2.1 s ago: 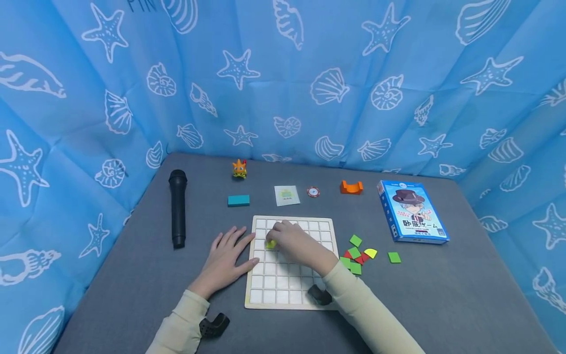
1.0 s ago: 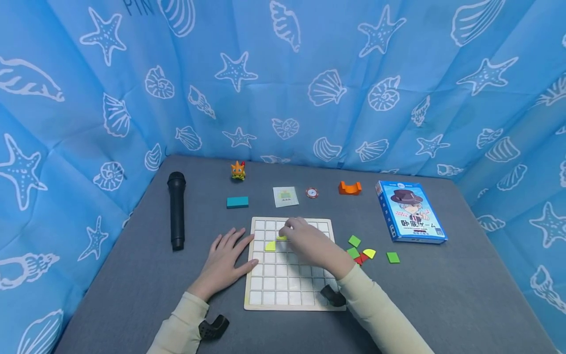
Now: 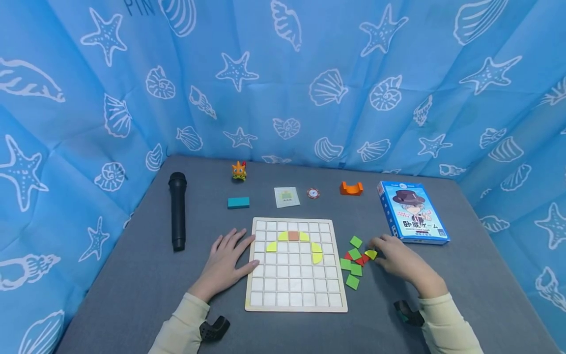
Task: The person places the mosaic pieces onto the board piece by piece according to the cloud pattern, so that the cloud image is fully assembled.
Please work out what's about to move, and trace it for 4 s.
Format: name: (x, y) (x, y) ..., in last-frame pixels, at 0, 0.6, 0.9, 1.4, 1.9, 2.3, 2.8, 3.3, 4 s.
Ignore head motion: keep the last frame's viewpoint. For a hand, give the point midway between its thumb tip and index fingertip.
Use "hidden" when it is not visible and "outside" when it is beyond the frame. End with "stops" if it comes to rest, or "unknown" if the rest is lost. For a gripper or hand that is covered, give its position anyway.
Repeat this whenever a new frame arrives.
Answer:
yellow curved mosaic piece: (371, 254) (375, 258) (374, 259) (373, 261) (372, 258) (342, 251) (292, 258) (272, 260) (270, 258)
right hand: (377, 257) (380, 261) (379, 258) (377, 263) (377, 261) (348, 255) (300, 262) (279, 264) (275, 261)

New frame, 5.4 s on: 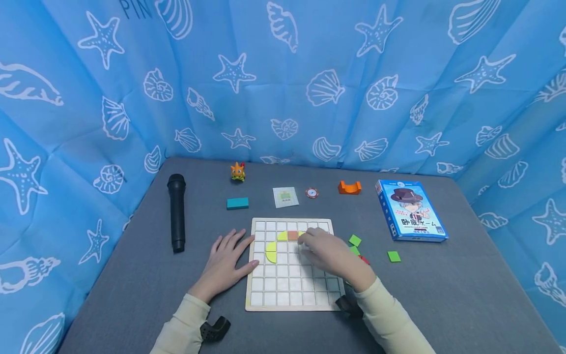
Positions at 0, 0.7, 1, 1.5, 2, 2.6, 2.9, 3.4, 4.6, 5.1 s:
green square mosaic tile: (355, 240) (355, 240) (354, 239) (355, 237) (351, 234) (302, 245) (287, 248) (283, 246) stops
right hand: (306, 250) (358, 239) (358, 239) (360, 239) (356, 237) (309, 248) (295, 251) (290, 249) (300, 249) (350, 246)

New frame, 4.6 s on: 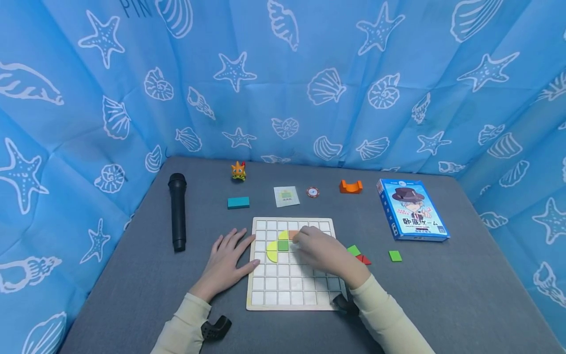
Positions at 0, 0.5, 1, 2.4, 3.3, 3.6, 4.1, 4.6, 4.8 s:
green square mosaic tile: (395, 256) (394, 256) (392, 256) (374, 251) (313, 244) (300, 246) (293, 246) stops
right hand: (300, 248) (351, 245) (390, 257) (380, 255) (320, 248) (309, 249) (301, 250) stops

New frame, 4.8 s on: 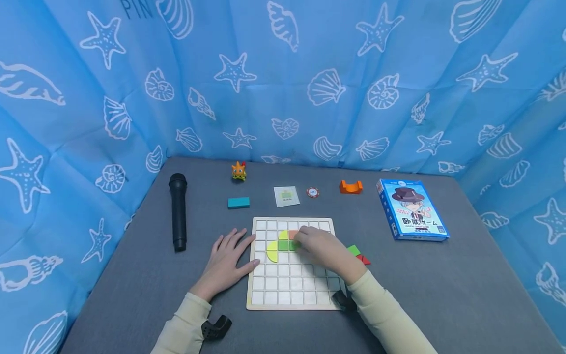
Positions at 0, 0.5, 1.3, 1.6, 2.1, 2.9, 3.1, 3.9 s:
green square mosaic tile: (354, 250) (354, 250) (354, 250) (354, 250) (352, 249) (351, 241) (351, 241) (319, 242)
right hand: (302, 249) (301, 250) (330, 245) (353, 247) (355, 250) (356, 243) (355, 244) (324, 244)

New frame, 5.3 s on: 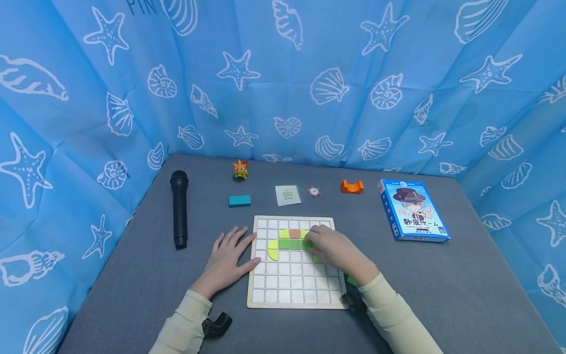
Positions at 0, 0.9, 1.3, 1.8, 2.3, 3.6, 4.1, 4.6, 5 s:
green square mosaic tile: (346, 262) (346, 262) (346, 262) (346, 261) (344, 259) (293, 255) (284, 255) stops
right hand: (312, 248) (333, 245) (351, 259) (351, 264) (350, 261) (300, 260) (290, 259) stops

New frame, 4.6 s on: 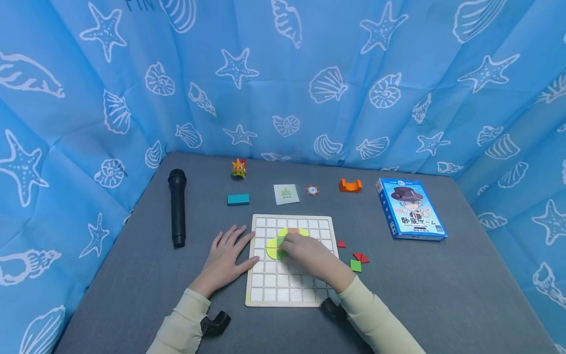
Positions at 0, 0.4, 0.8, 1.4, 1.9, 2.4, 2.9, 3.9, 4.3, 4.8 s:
green square mosaic tile: (356, 265) (356, 265) (356, 265) (356, 265) (352, 260) (351, 261) (342, 254) (300, 257) (296, 257) (294, 255)
right hand: (287, 258) (286, 259) (300, 253) (360, 266) (359, 263) (357, 264) (348, 258) (307, 262) (304, 261) (301, 259)

